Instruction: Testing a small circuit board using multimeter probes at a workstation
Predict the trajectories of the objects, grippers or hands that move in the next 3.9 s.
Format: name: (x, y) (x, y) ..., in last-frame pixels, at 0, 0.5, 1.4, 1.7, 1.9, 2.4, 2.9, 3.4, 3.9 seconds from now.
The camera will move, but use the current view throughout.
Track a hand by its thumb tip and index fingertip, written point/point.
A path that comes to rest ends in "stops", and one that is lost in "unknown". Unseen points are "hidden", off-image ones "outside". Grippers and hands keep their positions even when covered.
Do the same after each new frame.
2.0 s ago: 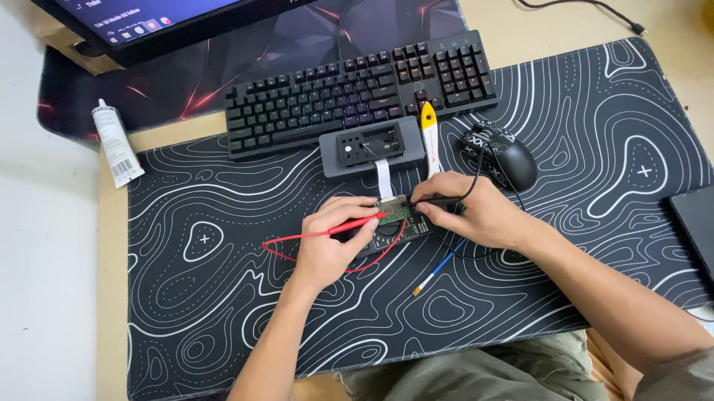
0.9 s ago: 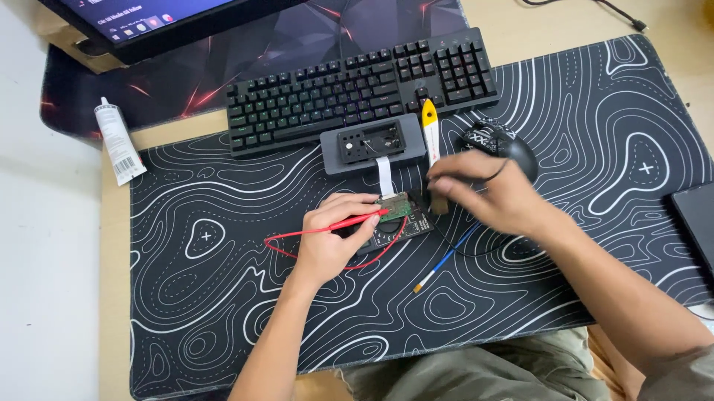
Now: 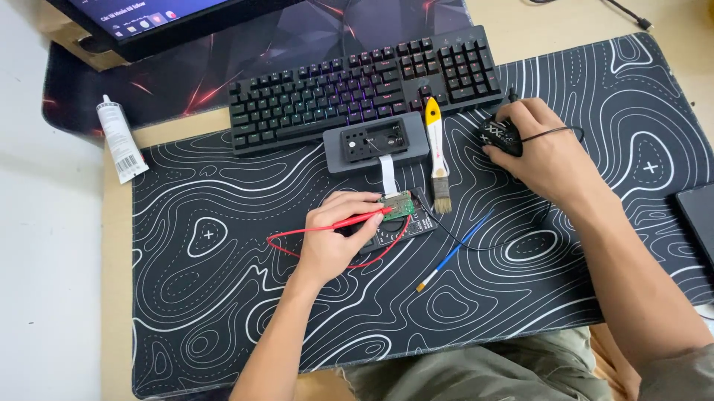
black multimeter probe: (513, 98) (508, 99) (507, 100) (502, 103) (502, 103) (503, 102) (461, 184) (485, 130) (485, 128)
right hand: (487, 152)/(497, 121) (487, 150)/(492, 118) (484, 150)/(490, 119) (477, 154)/(485, 124) (479, 158)/(488, 129) (478, 147)/(487, 118) (440, 194)/(428, 179) (483, 152)/(480, 117) (483, 152)/(479, 118)

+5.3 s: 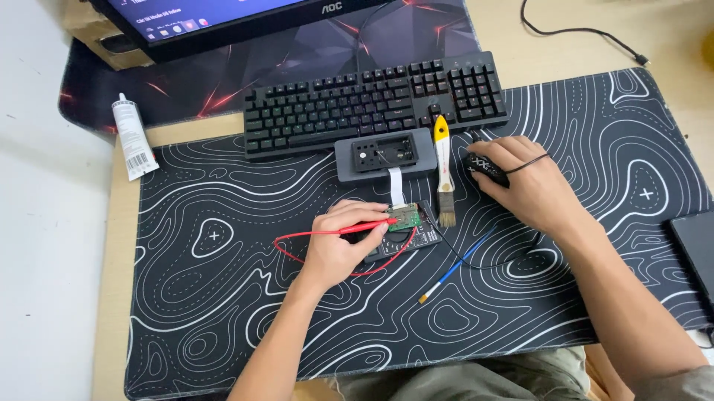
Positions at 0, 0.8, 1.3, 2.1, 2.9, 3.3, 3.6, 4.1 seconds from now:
black multimeter probe: hidden hidden hidden hidden hidden (488, 161) (466, 195) (444, 208)
right hand: (476, 177)/(470, 148) (482, 174)/(478, 144) (485, 170)/(480, 142) (486, 169)/(483, 139) (476, 175)/(472, 144) (475, 170)/(469, 147) (448, 204)/(438, 191) (433, 210)/(420, 206)

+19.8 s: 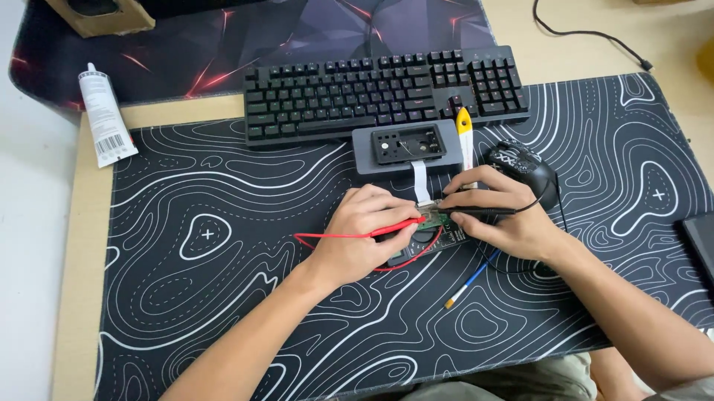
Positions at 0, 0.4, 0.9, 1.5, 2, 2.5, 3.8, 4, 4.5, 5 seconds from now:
black multimeter probe: (480, 211) (482, 208) (484, 206) (483, 206) (483, 207) (482, 207) (485, 209) (512, 183) (504, 181) (473, 213)
right hand: (451, 210)/(442, 204) (453, 209)/(444, 203) (453, 208)/(444, 203) (455, 209)/(444, 201) (455, 208)/(444, 202) (455, 208)/(443, 202) (457, 209)/(447, 202) (488, 185)/(478, 174) (480, 185)/(475, 171) (448, 212)/(438, 207)

